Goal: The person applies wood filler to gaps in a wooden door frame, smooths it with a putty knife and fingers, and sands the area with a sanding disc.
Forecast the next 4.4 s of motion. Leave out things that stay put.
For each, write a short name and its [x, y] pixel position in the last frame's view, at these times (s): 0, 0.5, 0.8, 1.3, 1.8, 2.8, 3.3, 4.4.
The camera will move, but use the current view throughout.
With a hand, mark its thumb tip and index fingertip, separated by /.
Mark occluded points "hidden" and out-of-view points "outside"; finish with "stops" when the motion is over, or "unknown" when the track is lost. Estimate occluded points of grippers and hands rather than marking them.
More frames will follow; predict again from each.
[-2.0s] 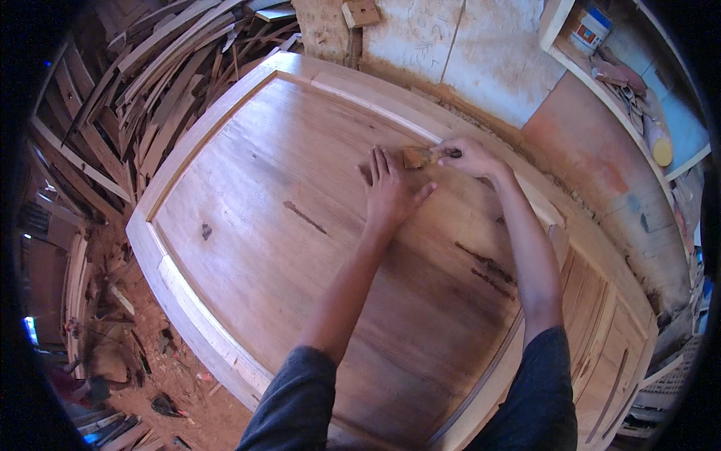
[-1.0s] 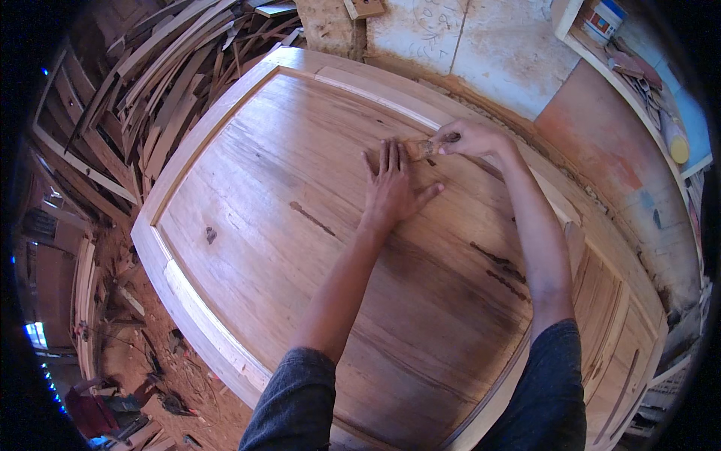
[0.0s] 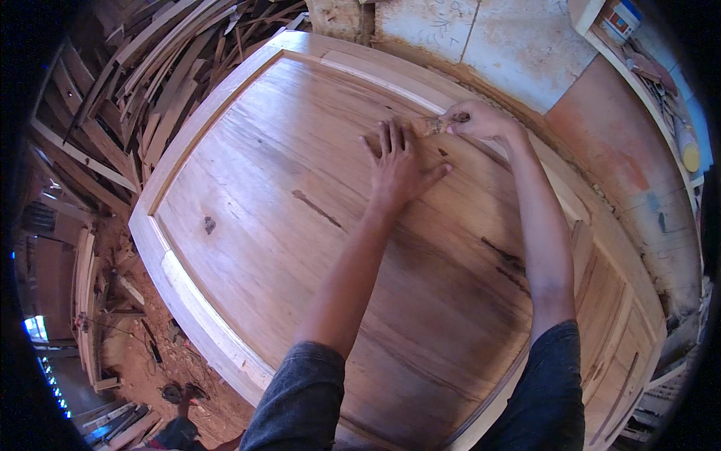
putty knife with dark handle: [438, 124] [438, 125] [438, 126] [469, 157] [482, 275] outside outside outside
left hand: [450, 170]/[402, 123] [451, 168]/[401, 123] [449, 165]/[396, 118] [476, 361]/[483, 323] [402, 448]/[408, 426] [379, 425]/[386, 406] [387, 399]/[382, 378] outside
right hand: [450, 133]/[444, 123] [446, 134]/[441, 123] [445, 136]/[441, 124] [470, 168]/[466, 152] [478, 291]/[483, 268] outside outside outside

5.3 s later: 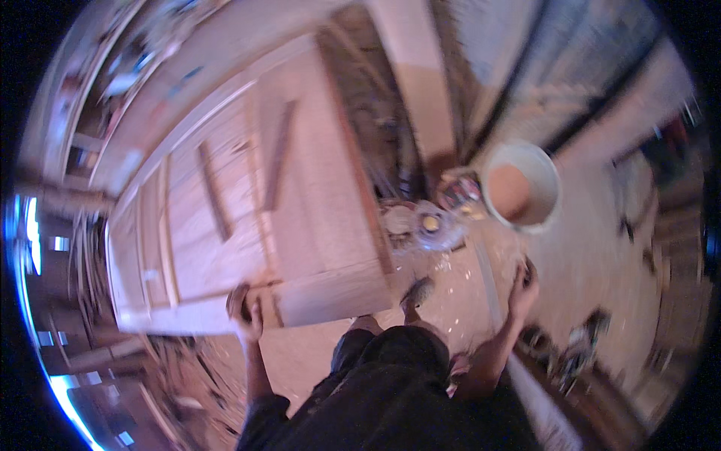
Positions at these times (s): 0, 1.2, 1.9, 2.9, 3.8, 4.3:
putty knife with dark handle: [524, 268] [224, 311] [320, 299] [303, 257] stops
left hand: [256, 302]/[244, 289] [189, 342]/[191, 335] [215, 317]/[200, 298] [204, 310]/[199, 297] [235, 304]/[226, 300] [237, 306]/[232, 303]
right hand: [522, 263]/[527, 257] [250, 322]/[243, 300] [345, 316]/[351, 298] [355, 256]/[375, 242] [403, 202]/[403, 197] [398, 213]/[400, 205]

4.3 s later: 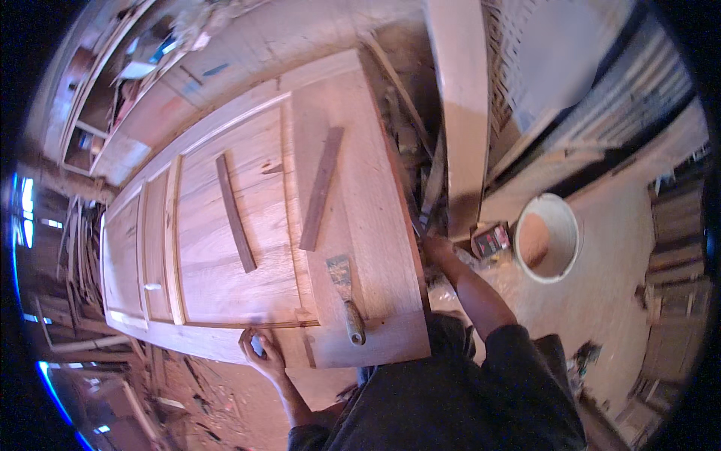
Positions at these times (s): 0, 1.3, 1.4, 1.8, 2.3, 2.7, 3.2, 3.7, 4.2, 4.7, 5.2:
round white sanding disc: hidden [467, 213] [483, 209] [445, 290] [336, 345] [326, 335] [320, 334] [328, 352] [327, 340] [322, 333] [328, 363]
small bluish-white glue bottle: [258, 346] [268, 343] [267, 340] [269, 341] [188, 339] [187, 323] [185, 328] [186, 328] [186, 331] [185, 326] [189, 325]
left hand: [259, 335]/[251, 330] [269, 330]/[261, 327] [268, 328]/[260, 325] [270, 328]/[263, 325] [184, 327]/[182, 322] [187, 315]/[183, 311] [183, 318]/[183, 315] [183, 317]/[183, 314] [183, 319]/[182, 316] [184, 315]/[183, 312] [190, 315]/[188, 311]
right hand: [423, 248]/[425, 240] [475, 208]/[473, 198] [489, 203]/[485, 191] [457, 279]/[462, 276] [342, 364]/[332, 349] [330, 345]/[321, 325] [323, 348]/[313, 330] [330, 358]/[318, 341] [324, 344]/[320, 328] [322, 344]/[317, 325] [322, 369]/[320, 352]

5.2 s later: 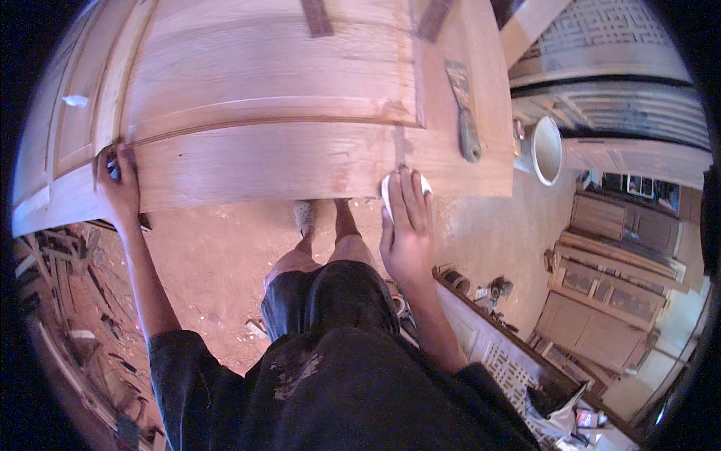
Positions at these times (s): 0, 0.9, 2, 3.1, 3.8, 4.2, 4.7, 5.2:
round white sanding disc: [406, 194] [411, 194] [404, 139] [409, 161] [407, 136] [410, 154] [414, 176] [410, 149]
right hand: [390, 205]/[393, 176] [395, 191]/[398, 161] [387, 167]/[391, 133] [392, 183]/[402, 148] [395, 155]/[399, 120] unknown

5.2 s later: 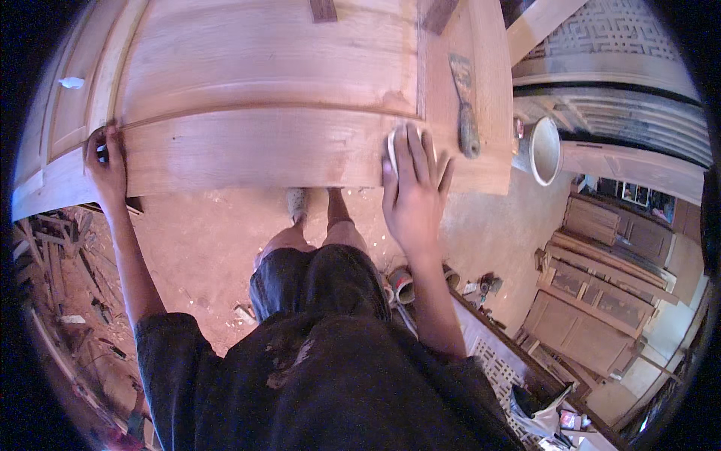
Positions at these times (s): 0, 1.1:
round white sanding disc: [410, 147] [410, 174]
right hand: [390, 168]/[400, 135] [393, 200]/[397, 177]

